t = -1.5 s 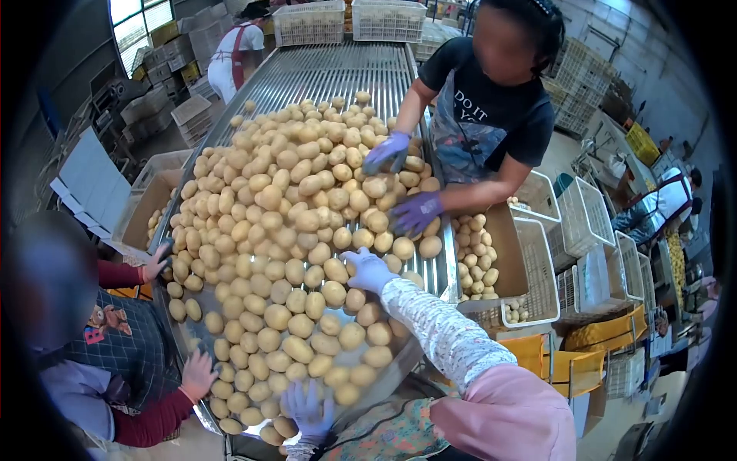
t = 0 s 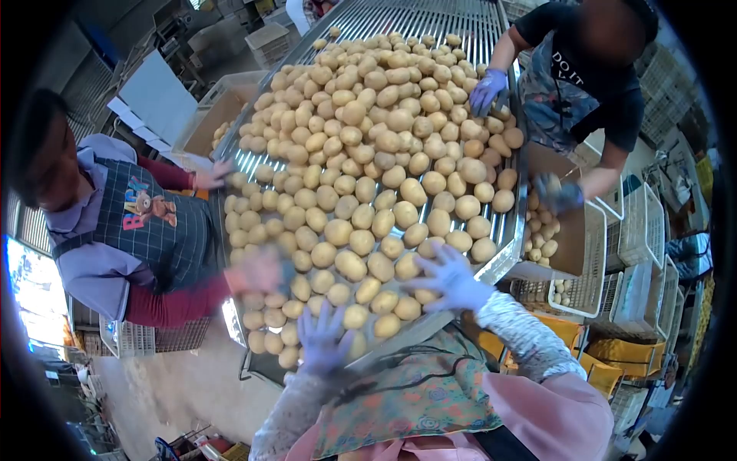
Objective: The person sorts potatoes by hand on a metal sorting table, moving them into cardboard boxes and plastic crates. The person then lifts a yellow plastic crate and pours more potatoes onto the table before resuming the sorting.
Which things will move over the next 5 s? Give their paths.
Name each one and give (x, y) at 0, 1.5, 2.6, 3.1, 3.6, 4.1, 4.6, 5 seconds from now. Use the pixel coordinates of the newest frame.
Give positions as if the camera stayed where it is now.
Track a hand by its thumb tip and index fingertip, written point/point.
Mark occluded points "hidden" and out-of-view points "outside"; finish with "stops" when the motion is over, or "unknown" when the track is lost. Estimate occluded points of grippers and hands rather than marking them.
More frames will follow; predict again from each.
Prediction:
left hand: (352, 336)/(340, 310) (343, 319)/(323, 293) (361, 311)/(344, 288) (385, 305)/(371, 279) (332, 350)/(325, 330) (360, 332)/(349, 309) (325, 323)/(307, 302) (346, 297)/(324, 275)
right hand: (429, 304)/(412, 279) (402, 281)/(409, 245) (385, 325)/(367, 313) (419, 230)/(419, 212) (460, 263)/(459, 245) (442, 281)/(434, 253) (344, 346)/(332, 338) (417, 237)/(409, 225)

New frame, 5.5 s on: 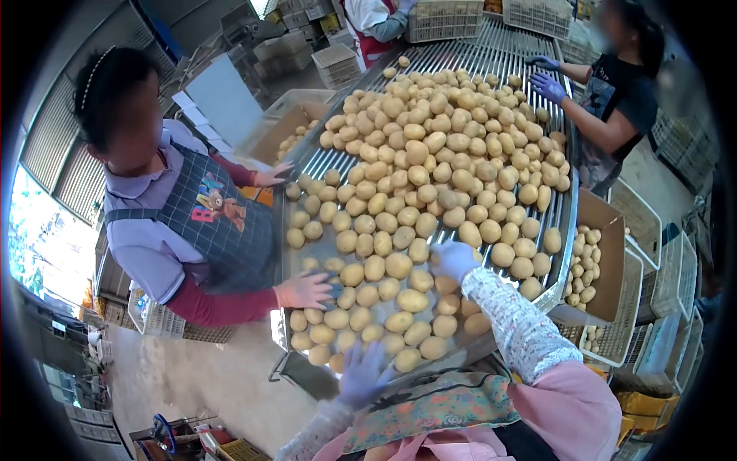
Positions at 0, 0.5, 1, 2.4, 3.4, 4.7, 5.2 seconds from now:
oval yellow potato: (436, 258) (485, 283) hidden hidden hidden hidden hidden
tan potato: hidden hidden hidden (476, 279) (516, 267) (596, 248) hidden
left hand: (391, 369)/(380, 346) (415, 309)/(401, 290) (375, 334)/(363, 311) (398, 289)/(397, 279) (419, 323)/(406, 297) (397, 335)/(385, 311) (417, 347)/(397, 318)
right hand: (431, 269)/(434, 249) (498, 270)/(484, 263) (568, 270)/(586, 250) (436, 327)/(434, 301) (515, 247)/(522, 226) (559, 260)/(575, 242) (492, 311)/(501, 286)

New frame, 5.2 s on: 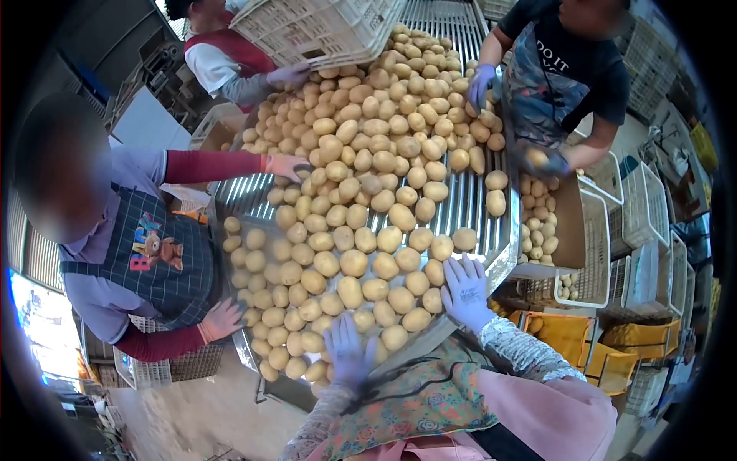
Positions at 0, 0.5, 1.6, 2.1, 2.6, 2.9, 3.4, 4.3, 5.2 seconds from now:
left hand: (377, 341)/(348, 318) (377, 340)/(349, 317) (377, 338)/(348, 316) (376, 339)/(349, 316) (376, 338)/(347, 315) (376, 338)/(347, 313) (353, 371)/(334, 350) (335, 366)/(326, 359) (340, 359)/(325, 340)
right hand: (444, 291)/(447, 263) (444, 289)/(447, 263) (446, 287)/(447, 262) (444, 289)/(446, 263) (441, 286)/(439, 263) (376, 264)/(363, 242) (383, 251)/(379, 221) (419, 325)/(400, 306) (483, 173)/(482, 158)

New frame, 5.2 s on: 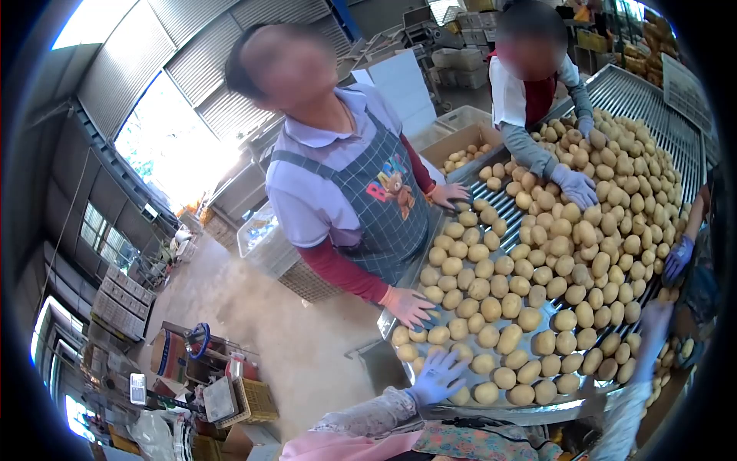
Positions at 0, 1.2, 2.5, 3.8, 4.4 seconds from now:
oblong yellow potato: hidden hidden hidden (546, 280) (576, 386)
left hand: (463, 380)/(467, 359) (441, 383)/(443, 362) (456, 376)/(462, 353) (508, 379)/(511, 349) (537, 389)/(546, 357)
right hand: (652, 314)/(658, 302) (498, 406)/(496, 381) (478, 402)/(477, 379) (543, 295)/(552, 268) (593, 381)/(588, 369)

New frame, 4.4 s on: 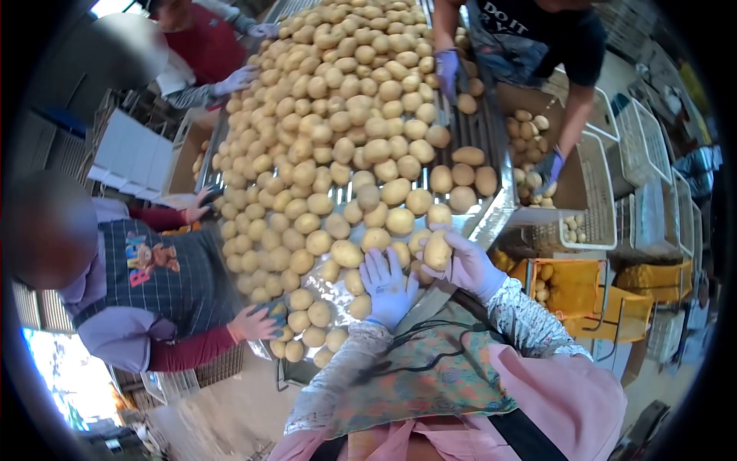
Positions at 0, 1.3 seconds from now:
left hand: (415, 275)/(389, 249) (364, 317)/(342, 297)
right hand: (447, 232)/(433, 225) (396, 316)/(371, 321)

